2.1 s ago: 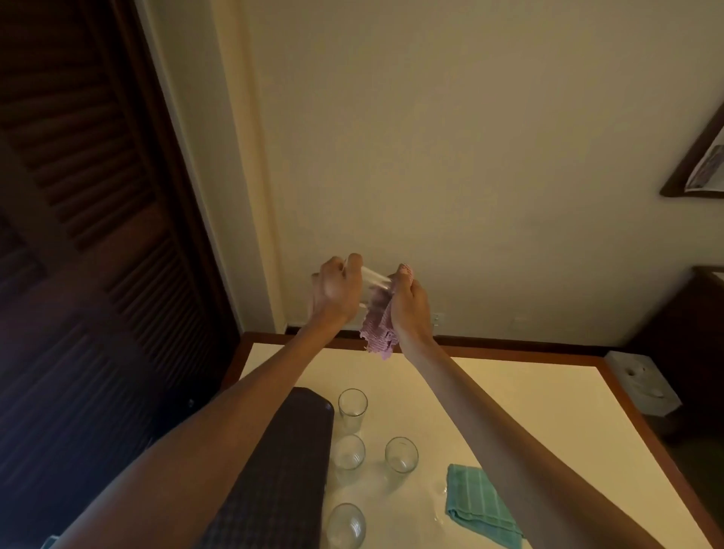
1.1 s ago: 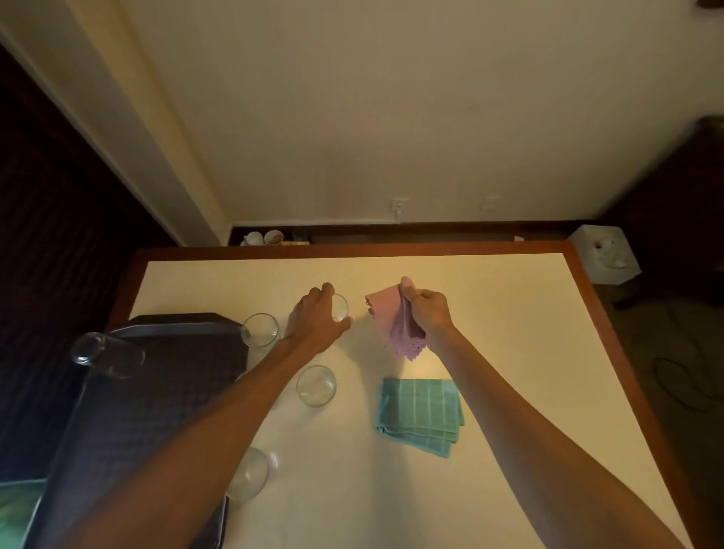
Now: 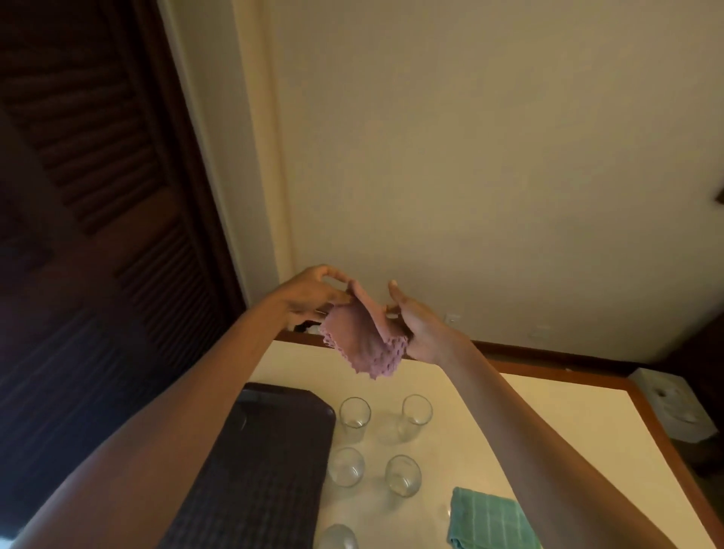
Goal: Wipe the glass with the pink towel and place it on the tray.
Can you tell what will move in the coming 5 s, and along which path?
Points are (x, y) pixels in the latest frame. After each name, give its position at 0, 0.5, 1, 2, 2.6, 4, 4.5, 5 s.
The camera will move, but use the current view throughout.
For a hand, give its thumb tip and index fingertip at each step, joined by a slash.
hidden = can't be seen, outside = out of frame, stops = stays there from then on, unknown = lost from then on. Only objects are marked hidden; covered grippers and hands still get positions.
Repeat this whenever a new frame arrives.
pink towel: (363, 334) (332, 283) (355, 281) (464, 383) (452, 395) (296, 273) (280, 278) (236, 250)
clear drinking glass: (415, 417) (415, 417) (415, 417) (415, 417) (418, 403) (293, 271) (270, 265) (253, 248)
left hand: (351, 303)/(348, 284) (313, 273)/(324, 250) (336, 289)/(338, 270) (415, 418)/(411, 379) (433, 422)/(416, 391) (278, 242)/(293, 261) (233, 220)/(247, 246) (232, 225)/(247, 238)
right hand: (388, 283)/(378, 317) (342, 296)/(357, 261) (367, 285)/(377, 281) (458, 385)/(468, 410) (447, 380)/(452, 415) (334, 269)/(321, 270) (261, 258)/(272, 282) (257, 235)/(267, 237)

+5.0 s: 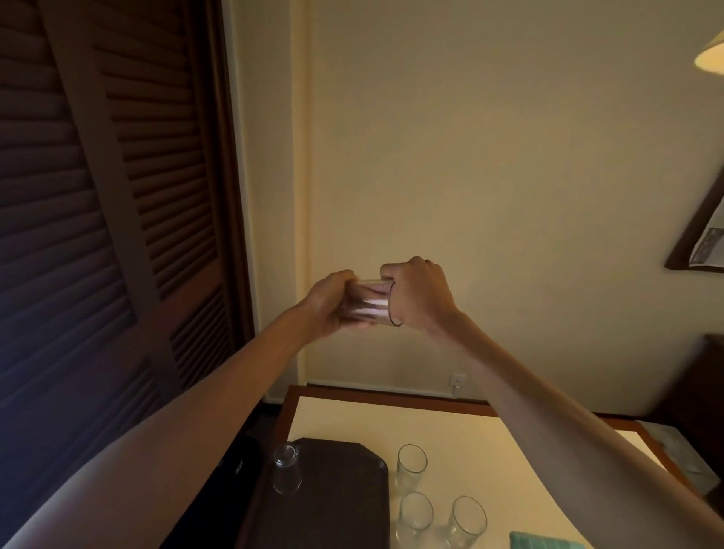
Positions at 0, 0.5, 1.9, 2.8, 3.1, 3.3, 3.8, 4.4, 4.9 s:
pink towel: (371, 302) (360, 301) (393, 319) (379, 305) (383, 315) (385, 320) (410, 371) (430, 445) (436, 445)
clear drinking glass: (368, 302) (357, 301) (390, 306) (375, 305) (379, 309) (381, 317) (373, 320) (364, 447) (376, 464)
left hand: (359, 285)/(370, 294) (355, 274)/(370, 289) (376, 268)/(376, 292) (369, 277)/(378, 290) (368, 275)/(374, 291) (374, 284)/(384, 309) (366, 289)/(364, 292) (376, 442)/(366, 425) (385, 482)/(381, 454)
right hand: (387, 291)/(396, 292) (390, 284)/(388, 292) (385, 309)/(388, 325) (406, 308)/(406, 306) (394, 322)/(399, 324) (413, 323)/(410, 305) (396, 342)/(398, 362) (435, 433)/(431, 438) (439, 415)/(426, 426)

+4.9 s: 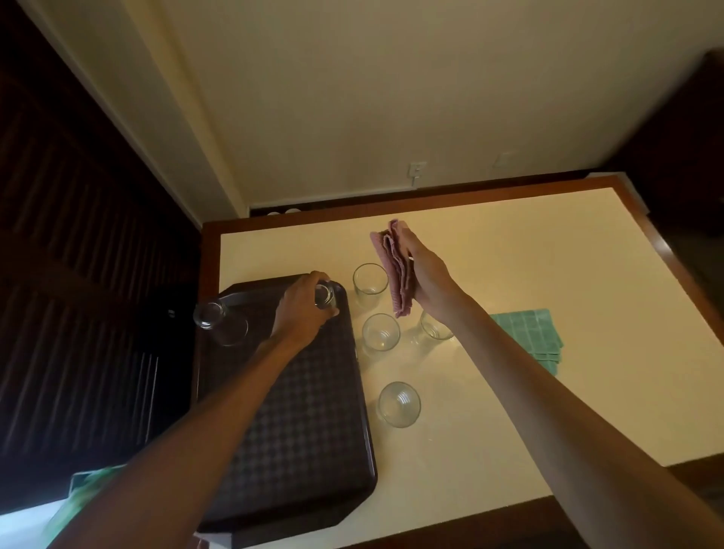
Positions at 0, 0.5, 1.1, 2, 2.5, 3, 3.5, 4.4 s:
pink towel: (395, 267) (431, 268) (505, 286) (510, 210) (520, 136) (526, 128) (542, 90) outside
clear drinking glass: (433, 328) (433, 328) (444, 324) (463, 200) (468, 134) (490, 70) (524, 72) outside
left hand: (339, 313)/(329, 285) (339, 315)/(330, 267) (463, 348)/(439, 292) (489, 188)/(479, 182) (463, 81)/(494, 110) outside/(512, 28) outside/(560, 23) outside
right hand: (396, 228)/(380, 246) (412, 238)/(415, 264) (516, 248)/(499, 262) (517, 167)/(475, 178) (515, 180)/(549, 70) (586, 14)/(489, 82) outside/(499, 54) outside/(457, 20)

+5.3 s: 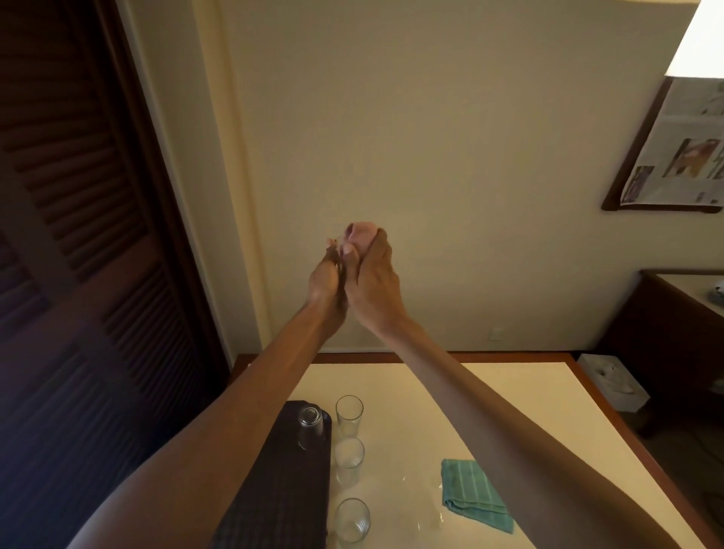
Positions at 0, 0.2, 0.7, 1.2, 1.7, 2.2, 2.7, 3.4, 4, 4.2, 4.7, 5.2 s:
pink towel: (360, 239) (363, 269) (374, 231) (371, 250) (366, 278) (377, 240) (373, 235) (362, 299) (380, 288) (391, 298) (395, 292) (402, 292)
clear drinking glass: (345, 269) (353, 270) (357, 262) (361, 248) (364, 249) (364, 253) (357, 260) (352, 245) (364, 262) (364, 270) (367, 263) (372, 262)
left hand: (332, 246)/(363, 250) (333, 237)/(372, 254) (346, 236)/(378, 239) (350, 213)/(362, 240) (354, 214)/(374, 234) (346, 224)/(382, 235) (342, 225)/(374, 237) (359, 219)/(342, 230) (356, 234)/(343, 258) (362, 243)/(346, 256) (364, 230)/(349, 246) (366, 230)/(354, 246)
right hand: (348, 243)/(366, 234) (378, 226)/(354, 259) (364, 232)/(375, 228) (365, 244)/(359, 259) (385, 223)/(357, 266) (383, 211)/(372, 229) (363, 236)/(369, 240) (381, 258)/(347, 274) (401, 242)/(372, 262) (385, 259)/(366, 280) (392, 255)/(372, 276) (395, 253)/(376, 276)

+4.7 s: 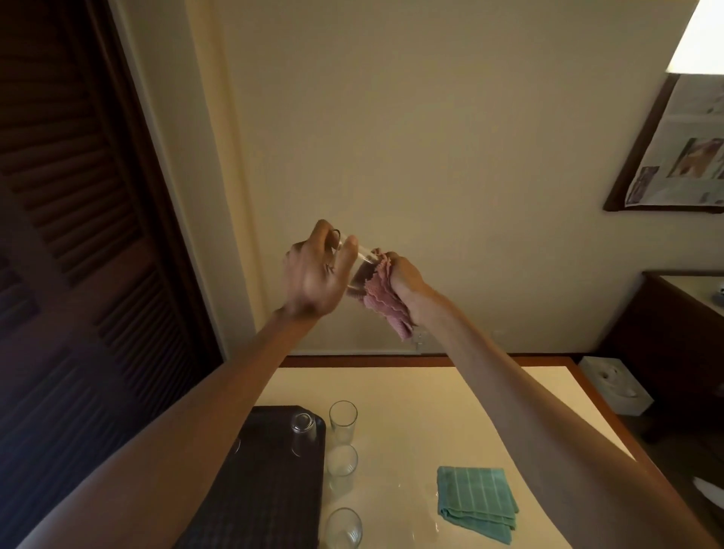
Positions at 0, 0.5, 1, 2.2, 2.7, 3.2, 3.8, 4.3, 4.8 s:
pink towel: (386, 297) (393, 297) (396, 299) (457, 424) (461, 424) (431, 393) (373, 373) (357, 327) (349, 315)
clear drinking glass: (354, 267) (360, 266) (363, 271) (402, 421) (409, 437) (406, 446) stops
left hand: (351, 234)/(336, 250) (354, 233)/(342, 250) (357, 241)/(347, 256) (417, 414)/(392, 398) (422, 445)/(406, 419) (404, 412)/(406, 396) (364, 347)/(359, 349) (341, 309)/(337, 299) (338, 309)/(324, 296)
right hand: (383, 258)/(362, 280) (386, 256)/(366, 280) (386, 262)/(370, 283) (465, 395)/(463, 409) (467, 404)/(466, 422) (446, 379)/(442, 376) (389, 360)/(388, 366) (372, 304)/(380, 304) (372, 287)/(377, 292)

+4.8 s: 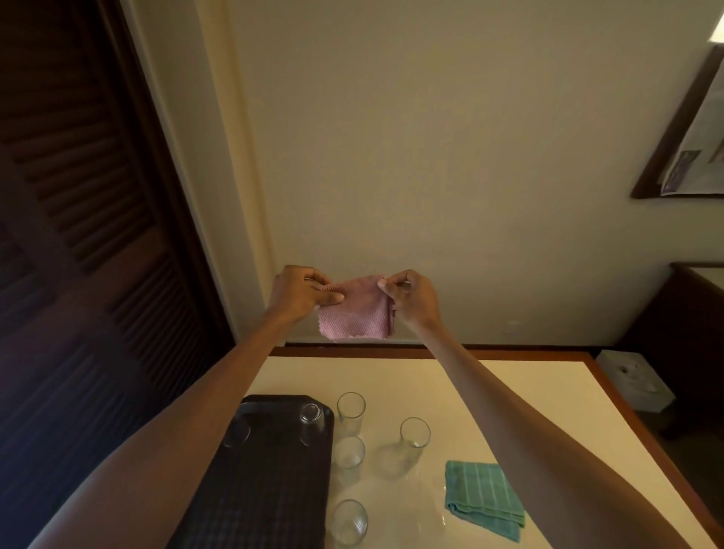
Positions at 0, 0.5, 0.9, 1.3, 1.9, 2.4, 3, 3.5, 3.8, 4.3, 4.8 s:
pink towel: (355, 309) (356, 317) (359, 311) (377, 320) (409, 346) (447, 405) (461, 442) (428, 401) (394, 368) (328, 321) (316, 281)
clear drinking glass: (413, 440) (413, 440) (413, 440) (413, 440) (413, 440) (413, 440) (415, 434) (399, 388) (366, 352) (307, 311) (311, 282)
left hand: (345, 303)/(330, 289) (342, 299)/(340, 300) (348, 289)/(337, 271) (368, 332)/(376, 300) (395, 344)/(393, 336) (411, 391)/(418, 378) (427, 453)/(406, 424) (409, 415)/(406, 368) (376, 380)/(383, 330) (293, 285)/(301, 308) (306, 267)/(312, 286)
right hand: (379, 280)/(386, 285) (384, 283)/(392, 287) (376, 316)/(380, 303) (392, 332)/(389, 305) (429, 359)/(437, 356) (444, 407)/(445, 404) (456, 420)/(461, 455) (412, 382)/(435, 414) (377, 352)/(392, 378) (334, 309)/(337, 327) (348, 274)/(340, 268)

